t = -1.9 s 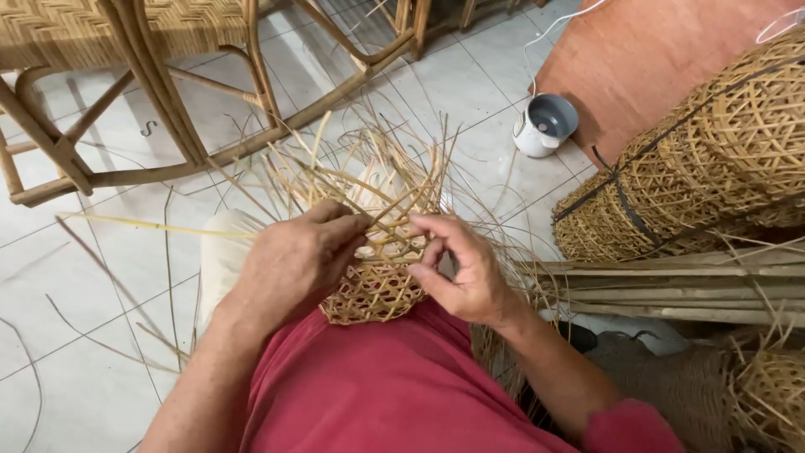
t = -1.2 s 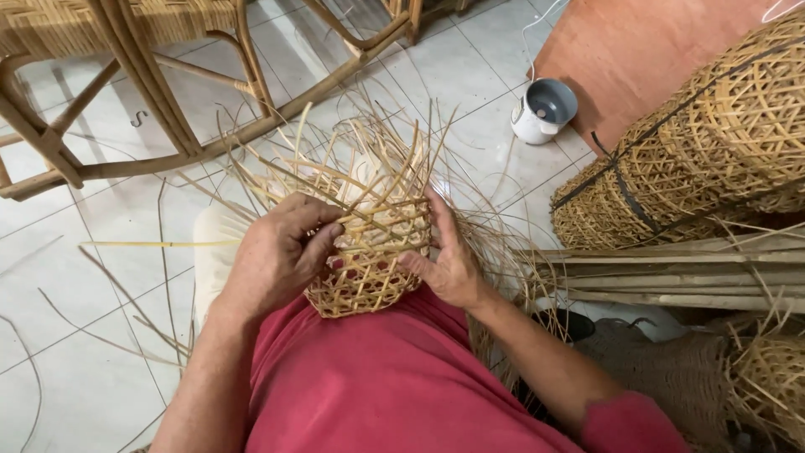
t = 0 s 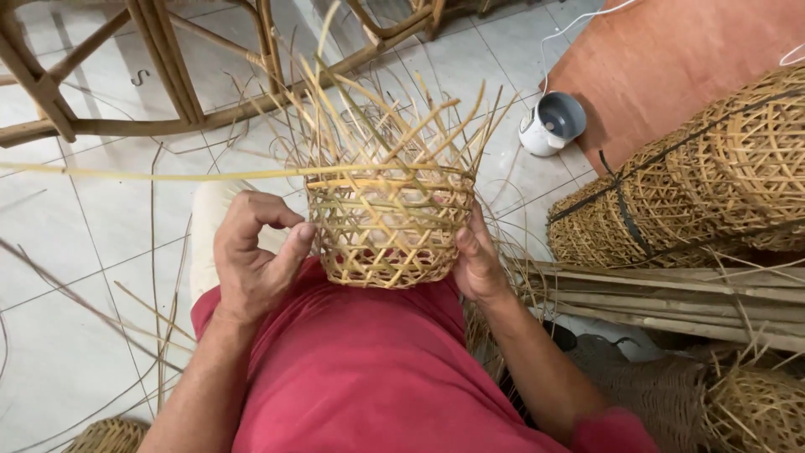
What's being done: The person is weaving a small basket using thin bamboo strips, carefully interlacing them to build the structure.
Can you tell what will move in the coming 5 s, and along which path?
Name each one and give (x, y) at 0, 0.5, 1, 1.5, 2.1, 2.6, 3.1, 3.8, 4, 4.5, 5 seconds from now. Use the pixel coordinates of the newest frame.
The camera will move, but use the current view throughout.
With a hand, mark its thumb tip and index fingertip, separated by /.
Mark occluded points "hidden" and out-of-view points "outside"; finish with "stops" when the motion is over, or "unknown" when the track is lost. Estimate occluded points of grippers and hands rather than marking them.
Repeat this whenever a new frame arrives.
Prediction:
small unfinished woven bamboo basket: (390, 224) (378, 223) (370, 217) (354, 197) (361, 177) (356, 178) (380, 225) (381, 243) (388, 251) stops
left hand: (312, 225)/(299, 218) (353, 237)/(293, 177) (333, 220)/(293, 179) (262, 197)/(263, 185) (361, 247)/(276, 157) (357, 298)/(278, 171) (363, 264)/(323, 230) (363, 314)/(368, 277) (389, 243)/(409, 206) (382, 207)/(393, 201) (395, 213)/(398, 217)
right hand: (460, 231)/(452, 190) (459, 227)/(426, 212) (451, 222)/(415, 201) (395, 243)/(429, 175) (376, 243)/(431, 161) (414, 269)/(418, 158) (488, 209)/(491, 201) (413, 234)/(405, 199) (409, 242)/(405, 210) (417, 241)/(410, 217) (423, 232)/(407, 218)

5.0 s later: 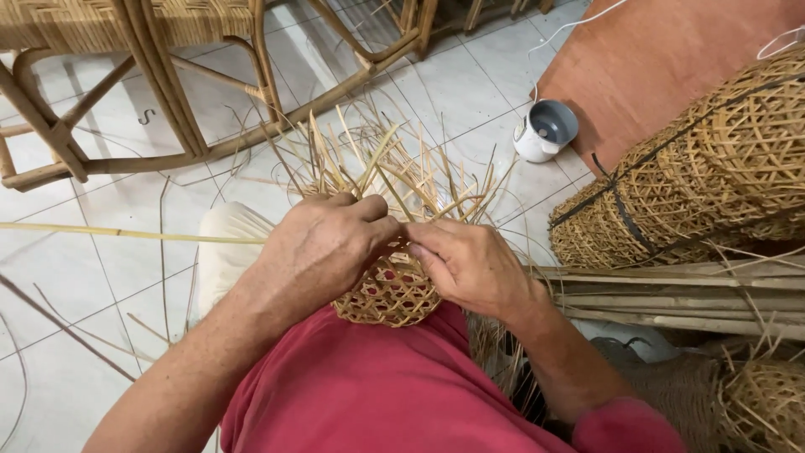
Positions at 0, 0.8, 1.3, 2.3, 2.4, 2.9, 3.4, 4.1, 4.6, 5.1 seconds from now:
left hand: (385, 229)/(389, 233) (372, 235)/(393, 217) (373, 195)/(365, 192) (313, 314)/(311, 302) (304, 335)/(316, 312) (372, 197)/(330, 152) (372, 238)/(362, 213) (401, 227)/(386, 230) (392, 223)/(384, 248) (393, 230)/(379, 245)
right hand: (415, 246)/(399, 233) (402, 239)/(389, 239) (398, 242)/(397, 244) (410, 244)/(397, 242) (411, 245)/(396, 241) (408, 254)/(407, 248) (405, 238)/(406, 245) (412, 242)/(394, 223) (409, 251)/(404, 228) (407, 254)/(398, 232)

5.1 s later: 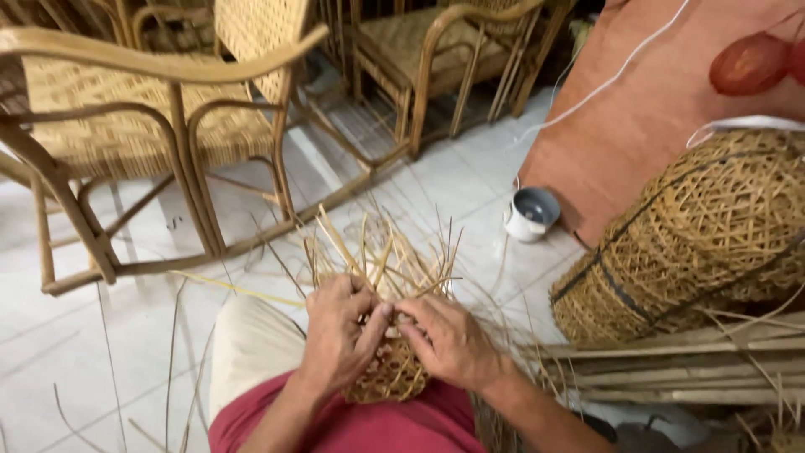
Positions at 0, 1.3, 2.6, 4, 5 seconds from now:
left hand: (389, 304)/(377, 318) (371, 320)/(367, 295) (383, 305)/(388, 300) (384, 319)/(383, 310) (395, 294)/(375, 320)
right hand: (402, 325)/(393, 305) (404, 312)/(397, 302) (397, 310)/(402, 301) (394, 318)/(403, 306) (408, 325)/(419, 310)

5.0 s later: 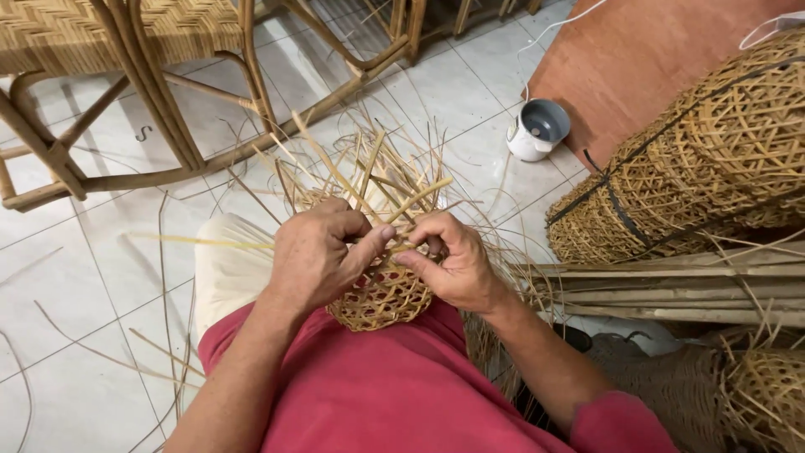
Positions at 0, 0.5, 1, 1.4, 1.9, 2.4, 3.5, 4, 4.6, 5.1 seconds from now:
small unfinished woven bamboo basket: (380, 272) (383, 271) (387, 276) (390, 273) (396, 277) (400, 245) (405, 242) (397, 267) (387, 270) (390, 269)
left hand: (386, 222)/(364, 250) (386, 227)/(365, 251) (395, 237)/(370, 260) (389, 239)/(364, 262) (411, 256)/(385, 274) (431, 309)/(393, 298) (452, 314)/(398, 316) (395, 230)/(372, 251) (389, 230)/(379, 251) (381, 237)/(392, 237)
right hand: (400, 255)/(413, 239) (425, 253)/(435, 238) (410, 267)/(425, 253) (460, 237)/(454, 225) (432, 233)/(416, 245) (486, 235)/(453, 202) (498, 224)/(476, 207) (454, 251)/(435, 226) (416, 246)/(396, 231) (415, 242)/(402, 231)

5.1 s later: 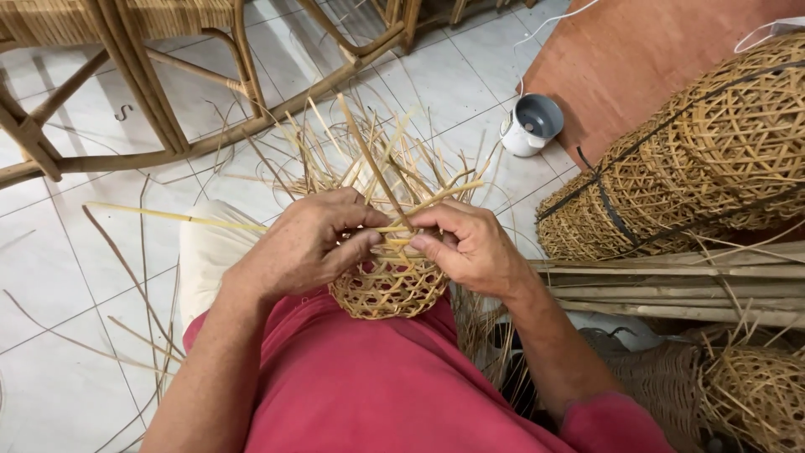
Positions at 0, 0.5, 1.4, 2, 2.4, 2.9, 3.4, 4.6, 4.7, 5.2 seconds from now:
left hand: (380, 228)/(391, 229) (374, 228)/(388, 226) (392, 242)/(397, 239) (392, 247)/(392, 240) (383, 235)/(385, 230) (381, 237)/(386, 229) (384, 231)/(382, 227) (387, 233)/(386, 232) stops
right hand: (414, 235)/(401, 223) (416, 234)/(402, 224) (405, 231)/(407, 244) (409, 228)/(409, 244) (403, 247)/(411, 231) (411, 242)/(408, 224) (417, 240)/(402, 221) (413, 262)/(407, 221) (416, 265)/(409, 224) (446, 254)/(443, 228)

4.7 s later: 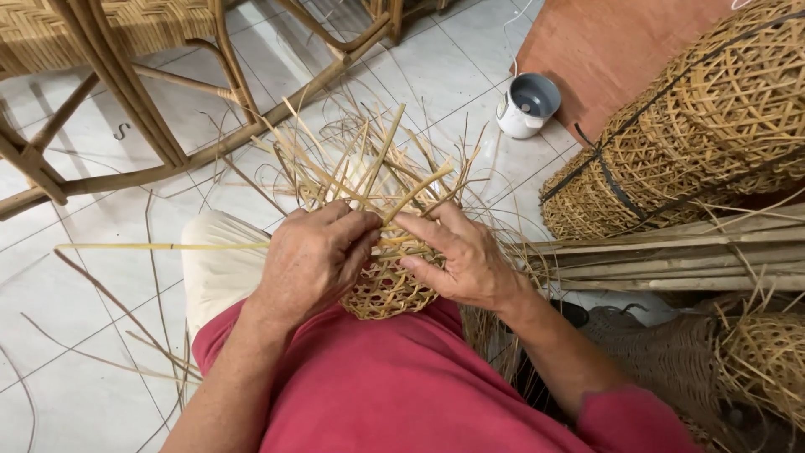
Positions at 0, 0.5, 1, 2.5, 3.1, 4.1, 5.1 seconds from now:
left hand: (377, 230)/(378, 227) (380, 231)/(381, 231) (381, 237)/(381, 233) (386, 243)/(384, 245) (386, 237)/(386, 238) (387, 243)/(384, 241) (364, 235)/(365, 236)
right hand: (410, 259)/(399, 219) (440, 246)/(435, 220) (458, 241)/(436, 231) (413, 246)/(410, 245) (415, 230)/(408, 241) (413, 226)/(406, 241) (410, 272)/(447, 187)

